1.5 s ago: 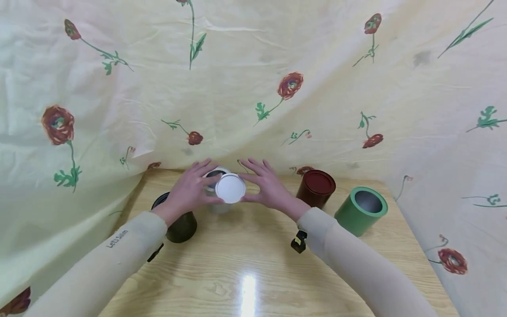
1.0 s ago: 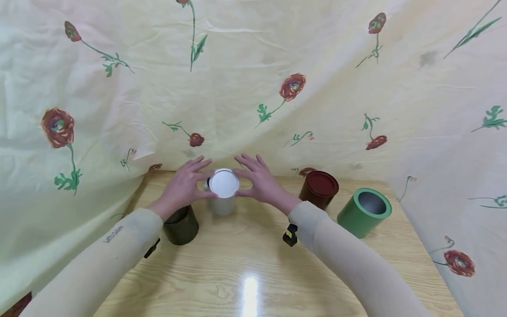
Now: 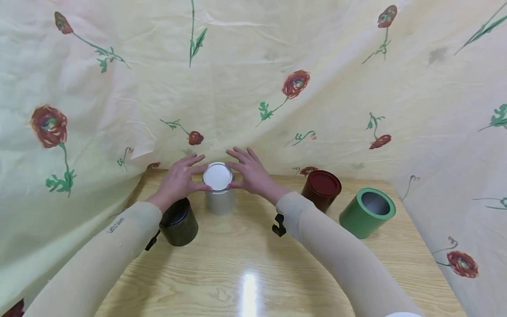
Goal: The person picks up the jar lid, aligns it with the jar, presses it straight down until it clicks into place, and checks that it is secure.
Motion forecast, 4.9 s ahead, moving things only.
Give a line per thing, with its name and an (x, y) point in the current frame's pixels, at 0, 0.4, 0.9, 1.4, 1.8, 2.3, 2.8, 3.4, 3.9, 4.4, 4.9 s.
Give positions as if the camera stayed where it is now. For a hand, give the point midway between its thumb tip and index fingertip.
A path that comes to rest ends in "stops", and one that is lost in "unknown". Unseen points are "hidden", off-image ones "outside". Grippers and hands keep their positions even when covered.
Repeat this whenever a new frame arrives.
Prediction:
left hand: (218, 177) (218, 177) (218, 178) (218, 180) (219, 181) (221, 181) (221, 182) (221, 181) (221, 181) (224, 177) (245, 182)
right hand: (234, 176) (233, 176) (233, 177) (233, 180) (234, 181) (232, 180) (232, 181) (232, 181) (232, 180) (240, 179) (266, 186)

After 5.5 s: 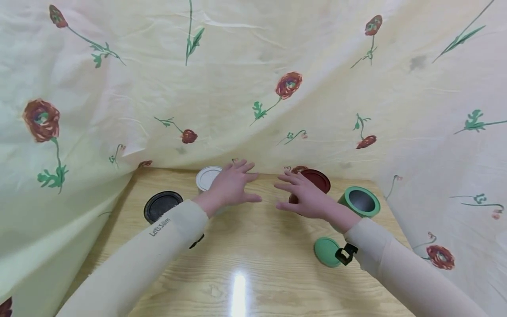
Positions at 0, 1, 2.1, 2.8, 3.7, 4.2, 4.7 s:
left hand: (268, 188) (295, 215) (313, 240) unknown
right hand: (284, 196) (315, 223) (345, 254) (347, 257) (342, 257) (337, 259) (334, 259)

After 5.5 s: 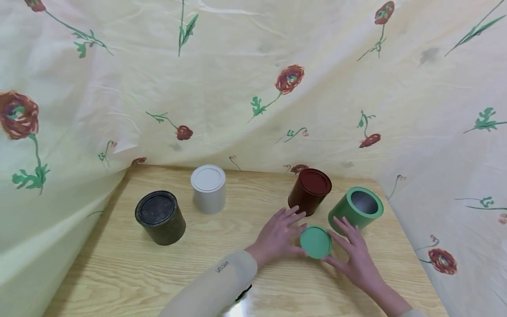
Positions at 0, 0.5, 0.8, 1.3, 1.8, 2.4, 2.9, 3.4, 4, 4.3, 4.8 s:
green round jar lid: (316, 242) (319, 226) (327, 220) (343, 212) (355, 205) (363, 202) (366, 202) (368, 199) (367, 200) stops
left hand: (316, 241) (319, 225) (326, 219) (342, 210) (354, 203) unknown
right hand: (333, 245) (338, 230) (346, 225) (364, 218) (377, 210) (384, 207) stops

